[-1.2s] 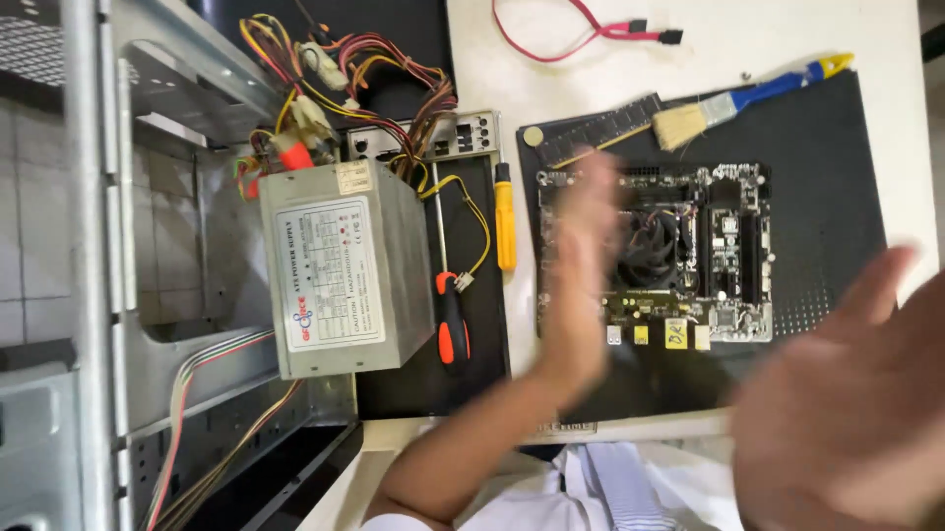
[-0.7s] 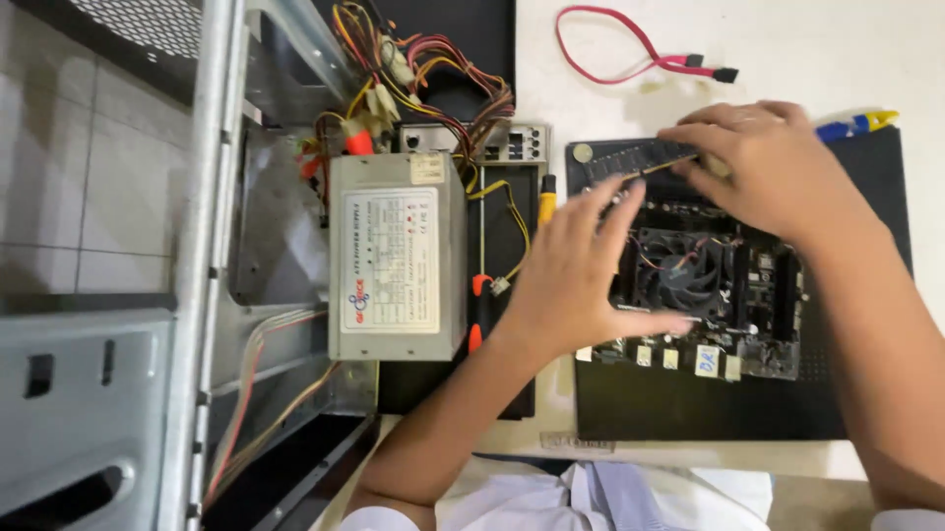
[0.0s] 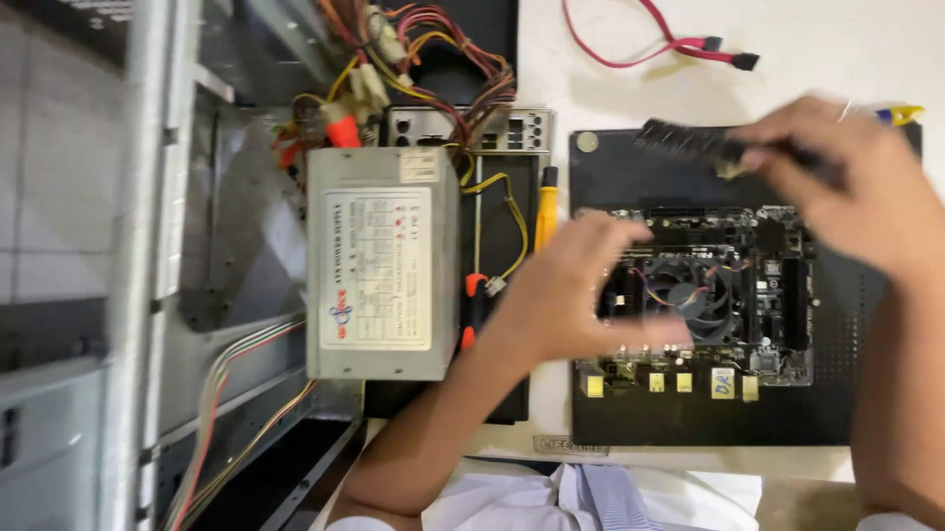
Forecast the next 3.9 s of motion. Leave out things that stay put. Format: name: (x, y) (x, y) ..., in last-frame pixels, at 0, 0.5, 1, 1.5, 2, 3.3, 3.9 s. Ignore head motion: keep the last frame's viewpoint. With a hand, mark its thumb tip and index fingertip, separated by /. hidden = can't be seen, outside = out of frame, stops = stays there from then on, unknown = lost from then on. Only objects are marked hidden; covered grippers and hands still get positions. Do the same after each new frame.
black RAM stick: (728, 148) (744, 102) (745, 105) (795, 122) (760, 142) outside outside
paintbrush with blue and yellow handle: (871, 115) (871, 115) (924, 126) outside hidden outside outside
left hand: (676, 336)/(653, 241) (674, 139)/(679, 113) (685, 131)/(678, 116) (701, 168)/(695, 146) (681, 194)/(675, 163) (804, 346)/(813, 307) (890, 450)/(925, 457)
right hand: (759, 159)/(738, 138) (876, 86)/outside (860, 145)/(875, 122) outside (921, 285)/(863, 264) outside outside

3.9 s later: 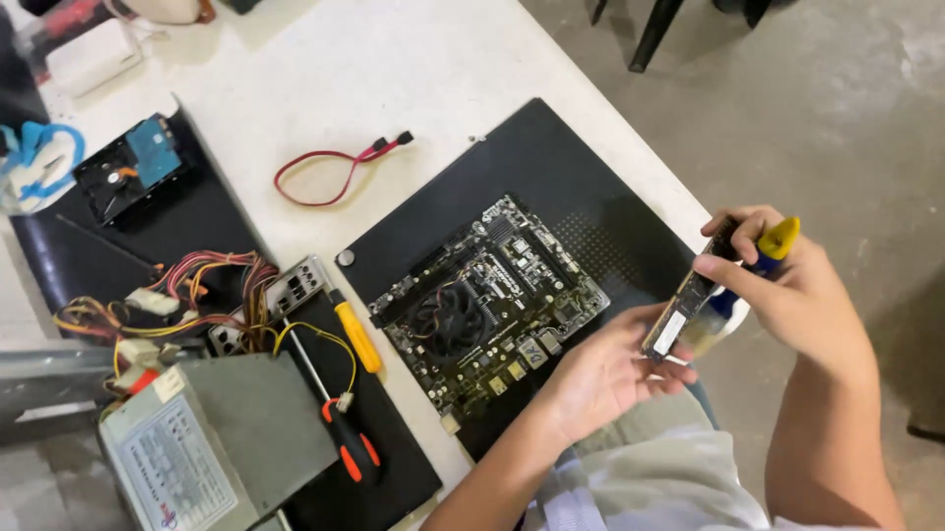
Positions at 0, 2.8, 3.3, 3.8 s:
black RAM stick: (691, 292) (650, 327) (427, 309) (416, 271)
paintbrush with blue and yellow handle: (741, 280) hidden (575, 133) (507, 161)
left hand: (643, 329)/(680, 312) (612, 370)/(620, 352) (396, 339)/(410, 306) (381, 313)/(405, 286)

